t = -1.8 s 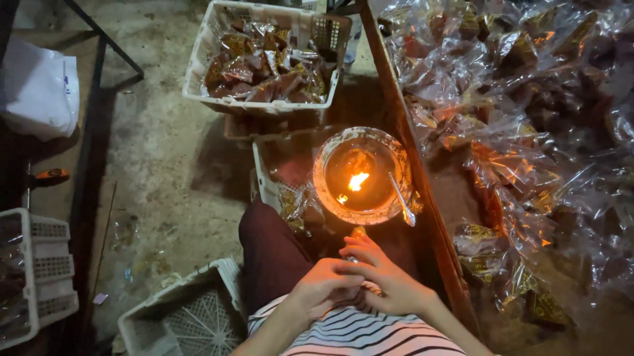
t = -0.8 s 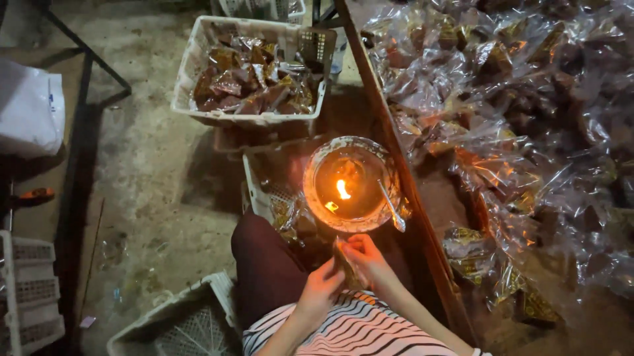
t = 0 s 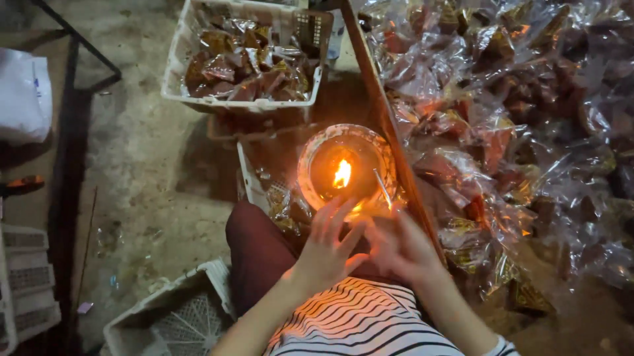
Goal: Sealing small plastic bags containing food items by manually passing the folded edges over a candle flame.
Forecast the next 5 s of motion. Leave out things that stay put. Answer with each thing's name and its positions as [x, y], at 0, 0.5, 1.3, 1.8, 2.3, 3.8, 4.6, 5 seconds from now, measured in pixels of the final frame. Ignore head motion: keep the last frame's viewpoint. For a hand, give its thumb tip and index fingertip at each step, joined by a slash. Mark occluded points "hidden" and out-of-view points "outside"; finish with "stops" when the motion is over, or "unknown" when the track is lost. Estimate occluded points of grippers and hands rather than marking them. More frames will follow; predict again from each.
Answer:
small clear bag of brown food: [376, 225] [341, 254] [336, 227] [343, 236] [355, 260] [310, 253] hidden hidden
small clear bag of brown food: [446, 170] [446, 170] [446, 170] [446, 170] [446, 170] [450, 174] [350, 252] [323, 257]
left hand: [367, 260]/[363, 223] [316, 205]/[306, 226] [319, 221]/[315, 208] [324, 237]/[300, 249] [361, 263]/[365, 266] [304, 260]/[309, 259] [360, 243]/[355, 225] [284, 201]/[306, 215]
right hand: [400, 200]/[376, 202] [342, 271]/[337, 243] [365, 226]/[369, 231] [370, 241]/[383, 238] [353, 264]/[339, 250] [433, 179]/[419, 146] [362, 251]/[369, 216] [335, 278]/[333, 266]

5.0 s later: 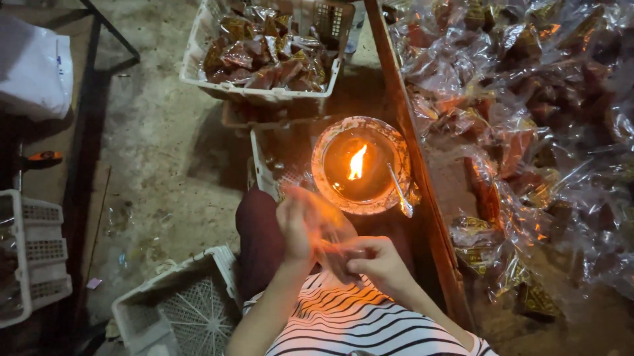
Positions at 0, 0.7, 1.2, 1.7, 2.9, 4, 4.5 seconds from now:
small clear bag of brown food: [335, 242] [348, 226] [354, 229] [346, 217] [357, 209] [372, 231] [362, 255]
left hand: [296, 188]/[317, 204] [340, 222]/[327, 189] [359, 234]/[344, 220] [312, 204]/[296, 187] [337, 205]/[325, 213] [348, 271]/[347, 241] [373, 270]/[386, 278]
right hand: [342, 267]/[341, 256] [357, 252]/[367, 255] [396, 227]/[408, 230] [372, 225]/[374, 226] [378, 226]/[397, 192] [400, 201]/[427, 199] [367, 245]/[360, 241]

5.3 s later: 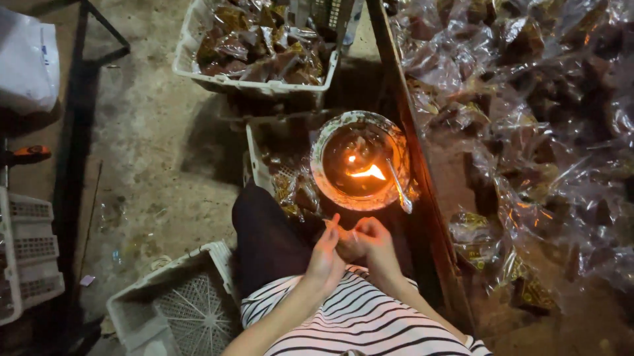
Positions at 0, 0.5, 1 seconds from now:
left hand: [336, 227]/[339, 216] [297, 234]/[301, 247] [274, 233]/[279, 227]
right hand: [348, 230]/[355, 232] [460, 175]/[481, 157] [465, 169]/[479, 165]

